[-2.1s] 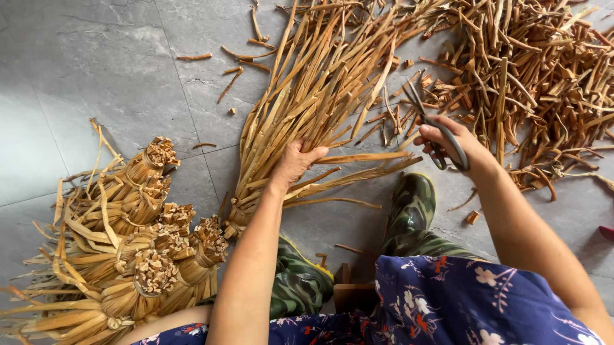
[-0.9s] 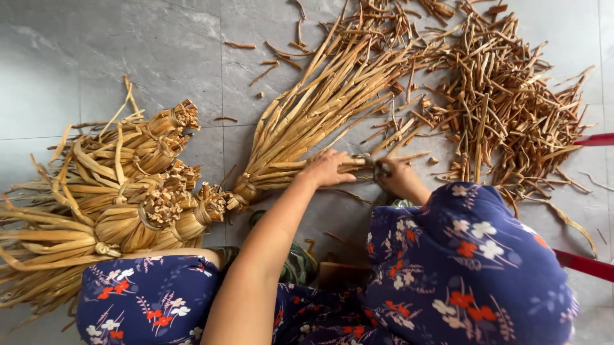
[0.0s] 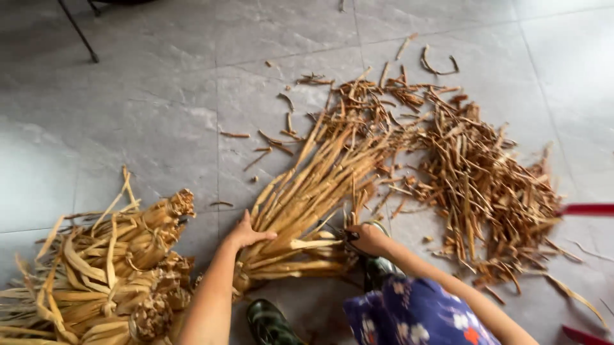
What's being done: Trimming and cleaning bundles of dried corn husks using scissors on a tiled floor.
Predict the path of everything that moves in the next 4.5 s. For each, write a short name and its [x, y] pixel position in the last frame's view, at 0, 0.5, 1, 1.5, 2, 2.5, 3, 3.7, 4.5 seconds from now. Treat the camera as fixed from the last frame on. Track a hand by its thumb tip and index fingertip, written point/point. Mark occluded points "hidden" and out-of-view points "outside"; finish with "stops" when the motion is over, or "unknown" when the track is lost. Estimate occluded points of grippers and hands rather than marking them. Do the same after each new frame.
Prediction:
black metal scissors: [351, 238] [333, 217] [314, 218] [330, 221] [328, 224] [305, 225] [266, 233] [250, 248] [302, 248]
tied bundle of long dried husks: [297, 211] [291, 207] [277, 210] [299, 206] [300, 205] [280, 219] [238, 239] [219, 271] [254, 305]
pile of trimmed husk bundles: [106, 273] [106, 273] [106, 273] [101, 325] [115, 342] outside outside stops
left hand: [274, 233]/[244, 208] [266, 237]/[258, 238] [248, 239]/[245, 245] [184, 245]/[161, 221] [207, 262]/[190, 219] [160, 328]/[125, 306] [173, 302]/[148, 292] [237, 310]/[224, 288] [252, 343]/[248, 322]
right hand: [349, 242]/[347, 228] [331, 221]/[331, 209] [306, 222]/[306, 224] [319, 223]/[325, 222] [320, 225]/[324, 220] [301, 229]/[304, 225] [263, 239]/[263, 232] [250, 259]/[246, 246] [307, 254]/[294, 243]

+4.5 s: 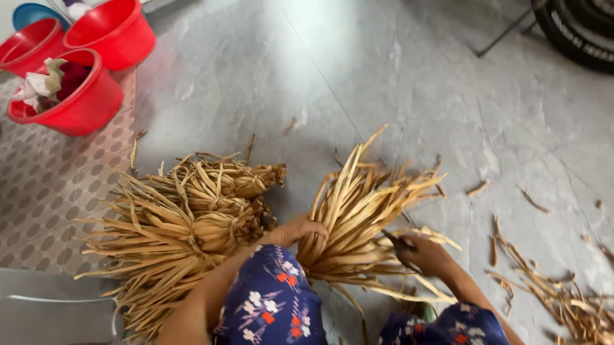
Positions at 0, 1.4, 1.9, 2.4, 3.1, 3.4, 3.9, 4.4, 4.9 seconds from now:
black metal scissors: [401, 246] [416, 215] [401, 222] [399, 213] [413, 200] [428, 196] [411, 200] [432, 199] [400, 207]
tied bundle of long dried husks: [350, 220] [338, 201] [336, 195] [343, 179] [344, 177] [342, 177] [344, 181] [343, 185] [332, 189]
left hand: [326, 230]/[333, 221] [309, 207]/[299, 196] [317, 197]/[307, 173] [377, 198]/[375, 197] [357, 180]/[358, 183] [361, 180]/[361, 183] [368, 188]/[368, 193] [369, 191]/[371, 195] [389, 218]/[390, 209]
right hand: [399, 253]/[400, 237] [422, 210]/[406, 213] [390, 219]/[392, 206] [391, 222]/[399, 208] [411, 197]/[403, 194] [424, 194]/[420, 191] [402, 202]/[406, 196] [420, 204]/[428, 189] [399, 217]/[407, 198]

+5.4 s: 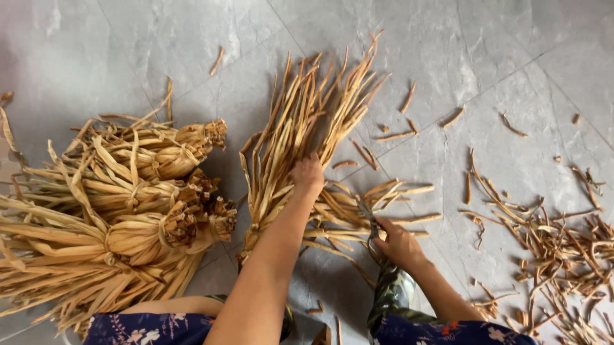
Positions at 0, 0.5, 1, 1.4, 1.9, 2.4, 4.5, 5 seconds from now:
black metal scissors: [374, 227] [376, 223] [422, 214] [394, 197] [355, 198] [390, 203] hidden hidden
tied bundle of long dried husks: [293, 168] [296, 170] [285, 183] [283, 190] [281, 180] [288, 178] [302, 181] [287, 174]
left hand: [318, 164]/[309, 149] [325, 141]/[328, 144] [285, 158]/[280, 161] [278, 166]/[278, 170] [278, 172]/[272, 174] [287, 165]/[297, 164] [299, 175]/[298, 175] [295, 161]/[294, 163]
right hand: [375, 238]/[378, 215] [377, 238]/[380, 215] [421, 230]/[422, 200] [387, 223]/[385, 175] [351, 221]/[347, 179] [384, 225]/[382, 184] outside unknown

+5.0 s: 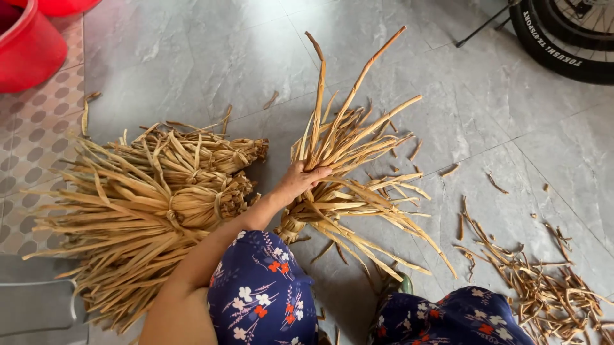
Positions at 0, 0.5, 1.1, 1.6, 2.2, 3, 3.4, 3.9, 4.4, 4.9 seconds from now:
black metal scissors: hidden hidden [443, 177] [488, 205] [481, 198] [425, 245] [418, 250] [418, 250] [411, 251] [403, 255]
tied bundle of long dried husks: [326, 174] [330, 173] [333, 183] [338, 186] [339, 193] [338, 182] stops
left hand: [329, 172]/[325, 177] [330, 172]/[333, 178] [341, 192]/[335, 197] [344, 204]/[330, 207] [349, 222]/[340, 216] [350, 224]/[343, 215] [351, 219]/[352, 211] [350, 221]/[351, 211] [346, 222]/[350, 211] [355, 228]/[345, 219]

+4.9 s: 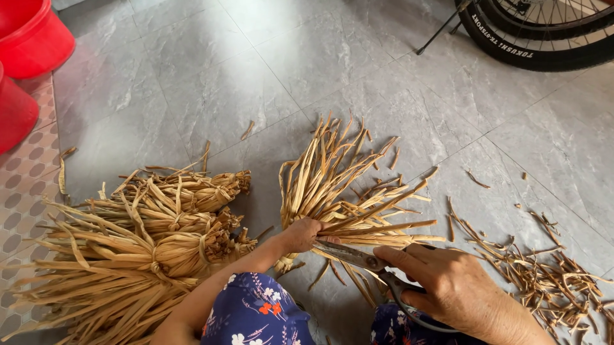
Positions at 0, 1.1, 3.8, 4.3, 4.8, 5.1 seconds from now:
black metal scissors: [379, 267] [386, 266] hidden hidden hidden [600, 238]
left hand: [338, 244]/[329, 236] [334, 238]/[331, 230] [331, 232]/[315, 235] [329, 229]/[309, 236] [330, 227]/[313, 233] [339, 235]/[327, 227]

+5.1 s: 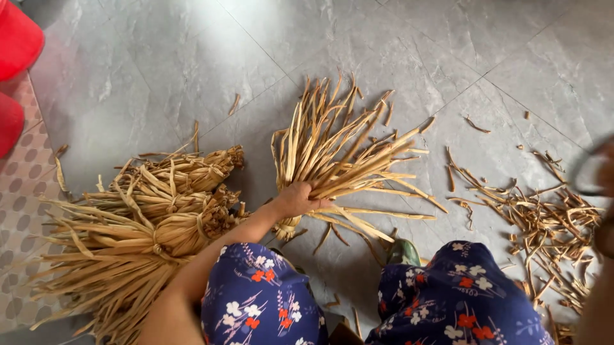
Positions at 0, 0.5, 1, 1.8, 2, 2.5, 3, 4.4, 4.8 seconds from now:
black metal scissors: [590, 172] [371, 186] [378, 225] [392, 246] [431, 248] [438, 215] [437, 219] [443, 234] [455, 238]
tied bundle of long dried husks: [317, 174] [309, 194] [314, 189] [320, 184] [331, 183] [353, 186] [352, 188] [340, 191] [339, 191]
left hand: [330, 201]/[320, 194] [354, 229]/[338, 220] [345, 179]/[338, 172] [359, 174]/[360, 179] [358, 175]/[359, 179] [374, 190]/[374, 191] [379, 194]/[379, 196] [391, 216]/[386, 216] [392, 213]/[388, 212]
right hand: [560, 150]/[584, 117] [375, 201]/[374, 181] [384, 237]/[383, 217] [392, 256]/[394, 243] [420, 247]/[426, 234] [430, 221]/[434, 209] [432, 224]/[431, 214] [429, 243]/[442, 227] [437, 250]/[450, 234]

